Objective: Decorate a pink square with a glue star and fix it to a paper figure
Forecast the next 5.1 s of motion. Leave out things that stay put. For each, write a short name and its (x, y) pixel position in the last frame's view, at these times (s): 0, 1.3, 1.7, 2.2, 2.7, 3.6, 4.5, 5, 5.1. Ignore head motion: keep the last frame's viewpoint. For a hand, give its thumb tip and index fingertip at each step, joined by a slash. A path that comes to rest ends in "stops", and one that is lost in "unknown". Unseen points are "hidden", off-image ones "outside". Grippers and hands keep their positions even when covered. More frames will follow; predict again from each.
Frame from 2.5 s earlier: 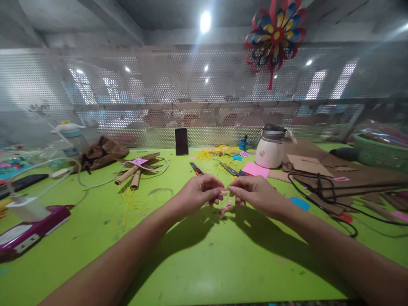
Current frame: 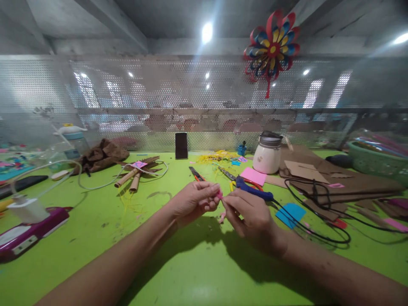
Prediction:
bright pink paper strip: (220, 196) hidden (246, 161) (231, 178) (222, 183) (223, 184) (222, 187) stops
pale pink paper ribbon loop: (222, 217) (222, 217) (222, 217) (226, 201) hidden hidden (218, 193) (217, 189) (217, 190)
left hand: (221, 188)/(220, 197) (223, 211)/(221, 216) (234, 216)/(226, 219) (228, 206)/(222, 211) (232, 197)/(225, 201) (229, 196)/(229, 195) (222, 192)/(225, 202) stops

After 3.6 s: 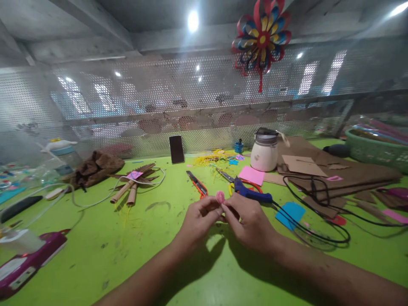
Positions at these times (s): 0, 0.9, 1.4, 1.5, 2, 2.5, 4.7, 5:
bright pink paper strip: (220, 197) (219, 199) (220, 199) (220, 199) (218, 208) (205, 203) stops
pale pink paper ribbon loop: hidden (215, 211) (215, 207) (215, 207) (195, 188) (179, 180) (222, 216) (224, 222)
left hand: (227, 209)/(228, 206) (220, 202)/(224, 212) (220, 204)/(221, 211) (220, 204)/(221, 211) (198, 186)/(199, 191) (187, 180)/(189, 185) (221, 222)/(223, 232) (222, 224)/(222, 235)
right hand: (225, 209)/(224, 216) (224, 207)/(226, 217) (224, 207)/(224, 215) (224, 207)/(224, 215) (219, 210)/(228, 224) (209, 203)/(215, 209) (219, 156)/(219, 153) (229, 158)/(233, 156)

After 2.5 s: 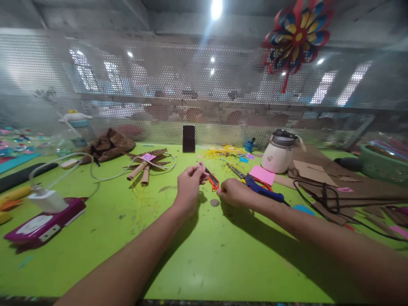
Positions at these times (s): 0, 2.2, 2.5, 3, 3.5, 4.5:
pale pink paper ribbon loop: (201, 165) (235, 204) (236, 210) stops
mint green paper strip: hidden hidden hidden (249, 153) (234, 197) (232, 186)
left hand: (207, 167)/(207, 172) (234, 210)/(234, 220) (235, 212)/(233, 222) (235, 211)/(231, 221) (232, 192)/(233, 198) (228, 185)/(226, 188)
right hand: (220, 192)/(226, 199) (231, 151)/(231, 147) (242, 153)/(245, 152) (255, 155)/(256, 160) (241, 199)/(242, 205) (240, 194)/(246, 208)

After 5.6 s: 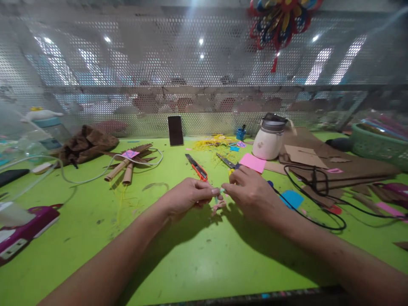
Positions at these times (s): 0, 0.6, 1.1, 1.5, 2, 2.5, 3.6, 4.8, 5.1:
mint green paper strip: (219, 195) (223, 189) (224, 187) (225, 187) (223, 188) (223, 188) (218, 186) (222, 191) (221, 193)
left hand: (224, 192)/(221, 201) (227, 188)/(223, 201) (226, 182)/(226, 194) (222, 178)/(223, 187) (225, 178)/(229, 187) (225, 179)/(229, 186) (212, 177)/(213, 182) (222, 186)/(220, 190) (222, 187)/(220, 190)
right hand: (229, 190)/(228, 194) (230, 193)/(232, 201) (226, 193)/(228, 207) (226, 195)/(220, 199) (225, 196)/(227, 207) (225, 195)/(222, 205) (226, 190)/(223, 190) (223, 197)/(227, 203) (221, 198)/(227, 203)

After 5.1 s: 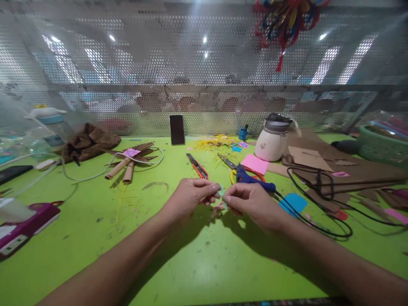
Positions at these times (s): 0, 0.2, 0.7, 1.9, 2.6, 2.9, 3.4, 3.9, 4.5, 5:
mint green paper strip: (222, 195) (222, 195) (221, 193) (222, 190) (225, 193) (226, 193) (225, 191) (224, 190) (225, 187) (229, 186)
left hand: (223, 188)/(221, 192) (223, 189)/(221, 192) (223, 188)/(219, 193) (223, 189)/(221, 195) (225, 191)/(224, 201) (226, 188)/(224, 198) (224, 189)/(221, 202) (222, 185)/(223, 196) (227, 189)/(225, 199) (226, 188)/(230, 194)
right hand: (222, 200)/(228, 205) (221, 199)/(228, 206) (222, 201)/(227, 208) (221, 198)/(228, 208) (231, 197)/(231, 205) (231, 198)/(233, 206) (231, 197)/(232, 205) (227, 197)/(233, 207) stops

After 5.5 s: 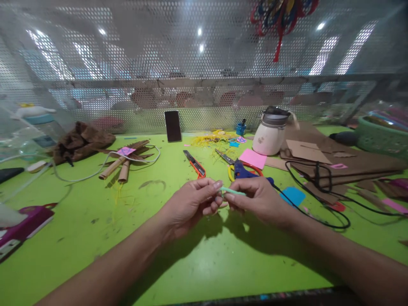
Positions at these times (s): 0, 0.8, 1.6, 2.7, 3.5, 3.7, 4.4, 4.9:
mint green paper strip: (231, 191) (229, 192) (223, 195) (217, 193) (222, 184) stops
left hand: (223, 184)/(220, 194) (224, 186)/(221, 195) (224, 189)/(218, 197) (215, 178)/(214, 191) (207, 181)/(199, 184) (205, 180)/(199, 184) (225, 181)/(226, 188) (226, 182)/(231, 194)
right hand: (224, 198)/(227, 207) (226, 201)/(228, 206) (230, 197)/(234, 204) (225, 198)/(228, 205) (228, 188)/(232, 195) (229, 187)/(233, 193) (226, 182)/(230, 188) (227, 185)/(227, 191)

